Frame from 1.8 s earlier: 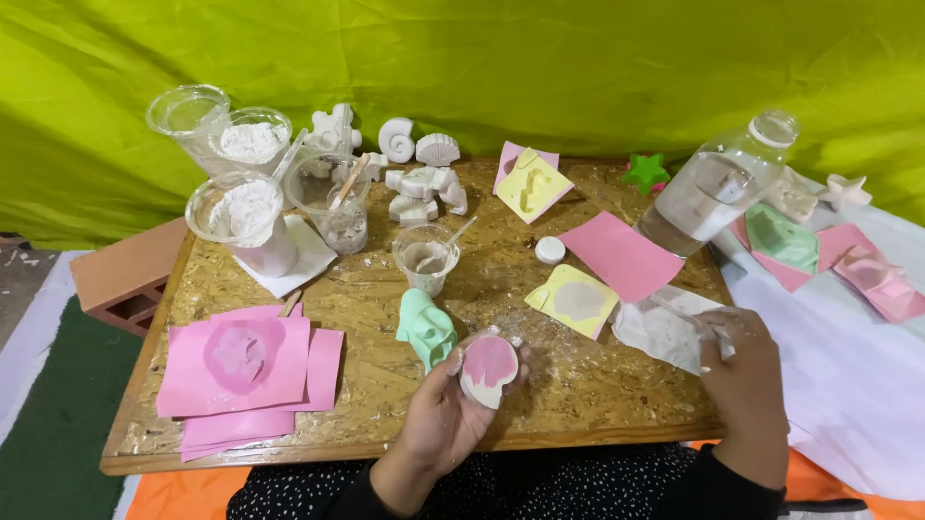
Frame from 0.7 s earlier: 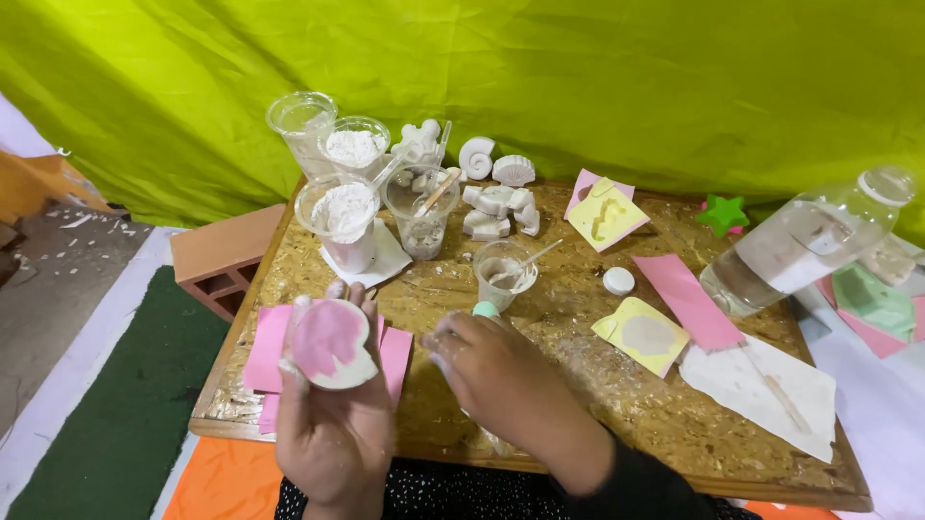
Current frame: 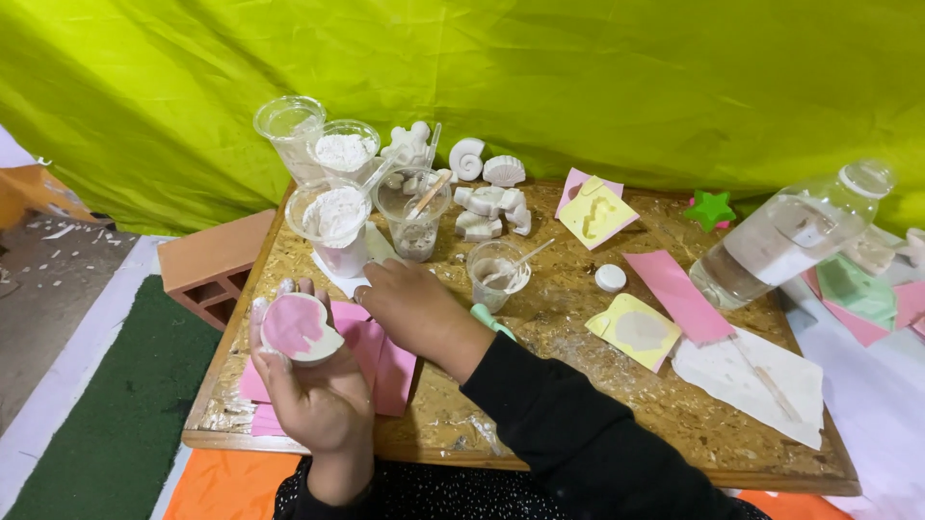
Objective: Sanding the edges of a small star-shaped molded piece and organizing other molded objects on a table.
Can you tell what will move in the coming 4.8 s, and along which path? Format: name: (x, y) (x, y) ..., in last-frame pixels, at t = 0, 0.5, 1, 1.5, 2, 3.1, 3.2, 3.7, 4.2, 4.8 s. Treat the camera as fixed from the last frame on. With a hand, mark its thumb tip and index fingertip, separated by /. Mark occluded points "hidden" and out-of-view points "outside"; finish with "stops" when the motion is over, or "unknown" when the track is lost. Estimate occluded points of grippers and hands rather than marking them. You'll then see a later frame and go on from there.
white plaster shell cast with pink-stained back: (299, 328) (309, 320) (441, 336) (584, 359) (583, 372) (557, 358) (557, 359) (550, 354) (549, 360) (581, 383)
wooden popsicle stick: hidden (366, 303) (620, 337) (628, 390) (596, 375) (701, 371) (708, 382) (579, 429) (645, 387) (589, 391)
stained white paper napkin: (752, 380) (752, 380) (752, 380) (752, 380) (752, 380) (769, 369) (767, 370) (646, 392) stops
left hand: (267, 355)/(261, 311) (279, 327)/(307, 307) (403, 340)/(420, 288) (604, 406)/(591, 315) (592, 412)/(594, 330) (585, 393)/(553, 316) (585, 390)/(552, 315) (578, 391)/(543, 311) (565, 404)/(540, 314) (596, 426)/(594, 337)
right hand: (393, 301)/(373, 306) (423, 310)/(407, 313) (639, 377)/(627, 328) (649, 405)/(634, 383) (618, 391)/(603, 366) (703, 378)/(700, 371) (720, 391)/(709, 389) (600, 427)/(598, 426) (650, 410)/(642, 381) (616, 415)/(613, 395)

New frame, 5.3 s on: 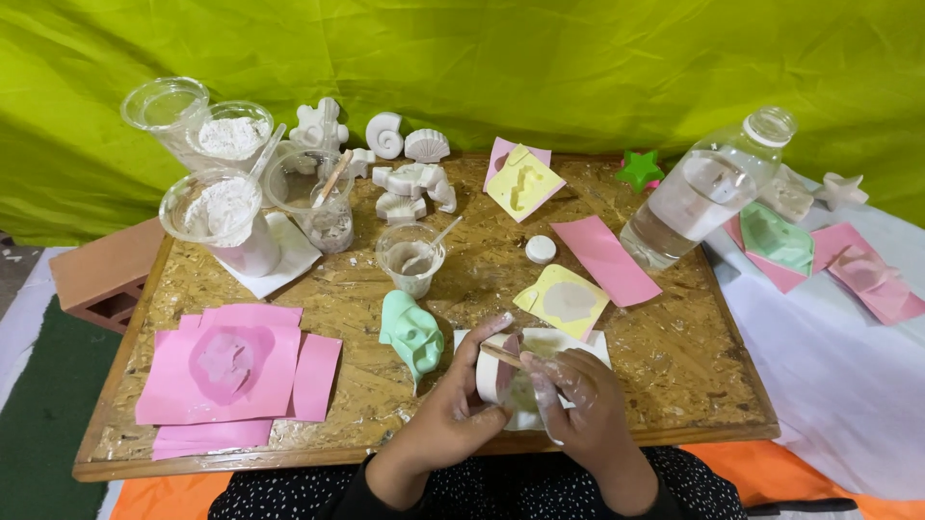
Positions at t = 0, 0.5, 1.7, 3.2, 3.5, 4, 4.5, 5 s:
wooden popsicle stick: (515, 363) (497, 388) (522, 370) (534, 358) (533, 354) (510, 373) (509, 370) (502, 387)
left hand: (510, 412)/(506, 318) (507, 415)/(510, 325) (495, 409)/(506, 323) (503, 413)/(505, 331) (508, 417)/(502, 325) (442, 325)/(522, 334) (469, 345)/(524, 340) (479, 353)/(519, 348)
right hand: (545, 381)/(533, 360) (530, 404)/(512, 380) (557, 395)/(567, 371) (558, 379)/(549, 359) (557, 374)/(547, 353) (538, 386)/(524, 369) (539, 383)/(523, 367) (530, 396)/(513, 386)

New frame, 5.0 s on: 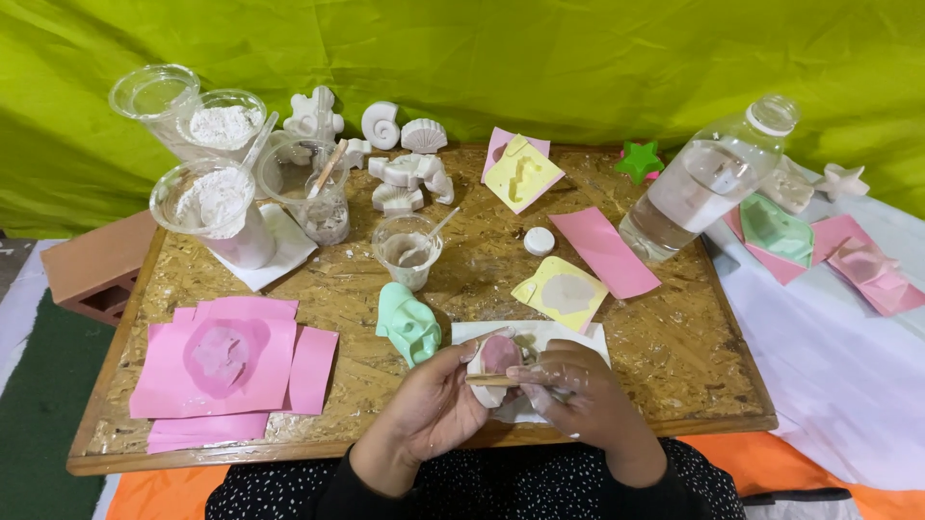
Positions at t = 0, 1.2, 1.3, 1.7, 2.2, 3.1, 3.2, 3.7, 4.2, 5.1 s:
white plaster shell cast with pink-stained back: (494, 370) (499, 375) (499, 375) (498, 371) (493, 366) (473, 350) (472, 349) (468, 348) (470, 348) (494, 377)
wooden popsicle stick: (502, 380) (510, 391) (514, 393) (512, 384) (506, 363) (496, 370) (491, 379) (497, 359) (515, 353) (539, 369)
left hand: (478, 346)/(518, 341) (484, 350)/(534, 347) (483, 348)/(532, 349) (480, 345)/(529, 347) (459, 327)/(520, 332) (462, 333)/(498, 319) (461, 331)/(492, 316) (462, 333)/(494, 317) (466, 334)/(496, 321) (494, 361)/(533, 358)
right hand: (529, 389)/(512, 379) (530, 391)/(514, 384) (535, 393)/(522, 386) (535, 385)/(521, 376) (533, 379)/(519, 359) (523, 384)/(522, 369) (511, 388)/(504, 376) (517, 376)/(522, 368) (538, 373)/(538, 354) (566, 382)/(564, 367)

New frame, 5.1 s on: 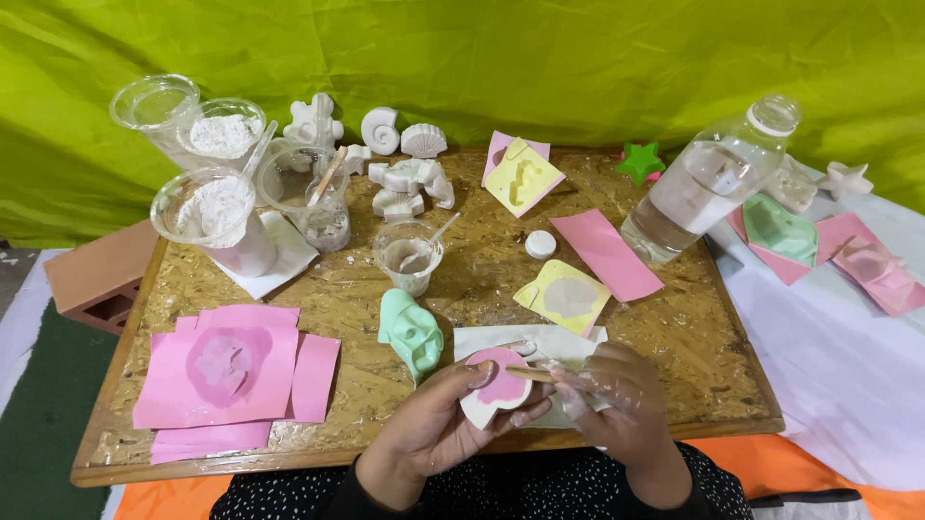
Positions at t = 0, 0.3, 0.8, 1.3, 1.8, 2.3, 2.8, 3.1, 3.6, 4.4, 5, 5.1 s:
white plaster shell cast with pink-stained back: (496, 384) (496, 385) (477, 351) (463, 344) (484, 347) (471, 343) (465, 346) (472, 348) (482, 354) (482, 353) (510, 377) (512, 380)
wooden popsicle stick: (541, 376) (543, 360) (481, 389) (521, 368) (539, 360) (486, 371) (493, 364) (492, 367) (491, 375) (522, 355) (537, 401) (534, 425)
left hand: (495, 369)/(534, 364) (496, 367)/(537, 362) (448, 331)/(492, 325) (420, 339)/(462, 309) (440, 343)/(472, 307) (444, 340)/(470, 316) (449, 344)/(470, 310) (450, 345)/(481, 314) (457, 347)/(495, 321) (438, 345)/(468, 328) (490, 360)/(506, 348) (496, 358)/(514, 343)
right hand: (569, 388)/(566, 373) (571, 371)/(560, 362) (502, 398)/(501, 390) (512, 397)/(524, 360) (518, 386)/(538, 342) (516, 404)/(514, 383) (523, 394)/(524, 389) (521, 396)/(507, 376) (517, 402)/(506, 388) (552, 383)/(547, 367) (566, 403)/(553, 397) (556, 425)/(543, 419)

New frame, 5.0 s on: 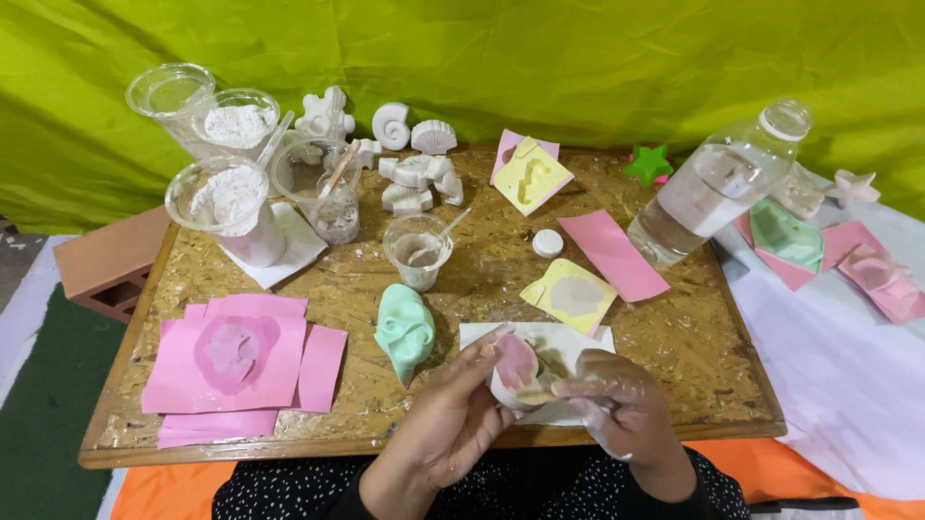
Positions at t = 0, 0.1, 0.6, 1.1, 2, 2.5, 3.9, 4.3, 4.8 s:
white plaster shell cast with pink-stained back: (516, 371) (519, 374) (514, 388) (514, 399) (508, 394) (493, 384) (503, 384) (515, 398) (516, 405)
wooden popsicle stick: (543, 396) (540, 419) (516, 418) (519, 403) (522, 392) (522, 403) (551, 387) (549, 405) (551, 390)
left hand: (497, 354)/(512, 343) (503, 352)/(521, 338) (501, 363)/(520, 348) (504, 371)/(524, 365) (495, 366)/(520, 348) (489, 367)/(493, 340) (495, 391)/(515, 338) (512, 430)/(510, 355) (512, 430)/(513, 360)
right hand: (572, 399)/(559, 392) (562, 419)/(550, 413) (536, 422)/(524, 411) (539, 412)/(528, 397) (545, 399)/(535, 388) (541, 413)/(531, 397) (571, 393)/(563, 387) (562, 403)/(563, 400) (565, 399)/(564, 393)

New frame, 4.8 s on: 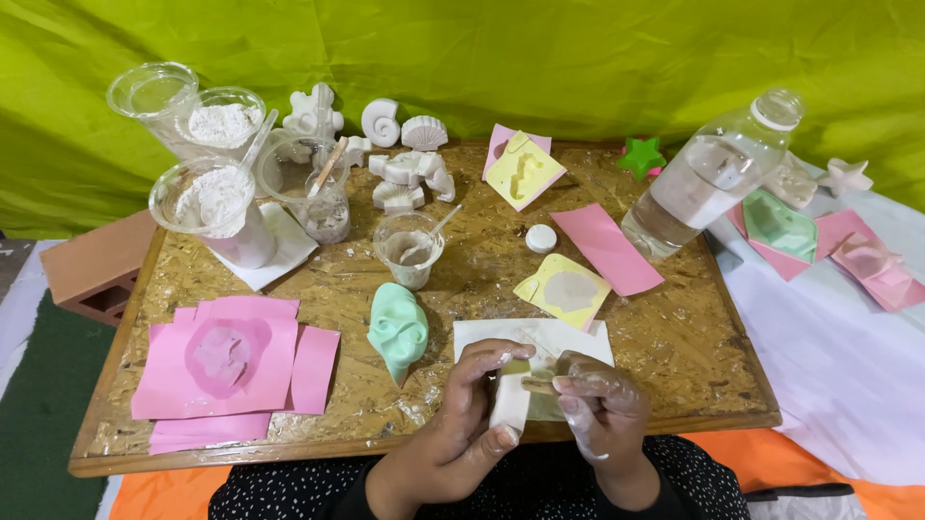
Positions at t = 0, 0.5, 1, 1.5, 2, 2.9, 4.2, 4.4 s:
white plaster shell cast with pink-stained back: (510, 403) (518, 413) (518, 411) (514, 397) (520, 381) (494, 411) (496, 424) (497, 422)
wooden popsicle stick: (546, 386) (552, 396) (555, 403) (561, 369) (525, 338) (538, 441) (532, 421) (522, 447)
left hand: (507, 428)/(506, 357) (513, 445)/(514, 373) (513, 450)/(510, 362) (517, 444)/(468, 347) (534, 419)/(497, 352) (532, 431)/(522, 377) (536, 444)/(525, 390) (532, 458)/(529, 391)
right hand: (560, 395)/(559, 389) (566, 403)/(564, 397) (568, 407)/(570, 400) (572, 399)/(547, 368) (542, 393)/(512, 350) (565, 438)/(557, 422) (559, 424)/(560, 413) (548, 442)/(549, 426)

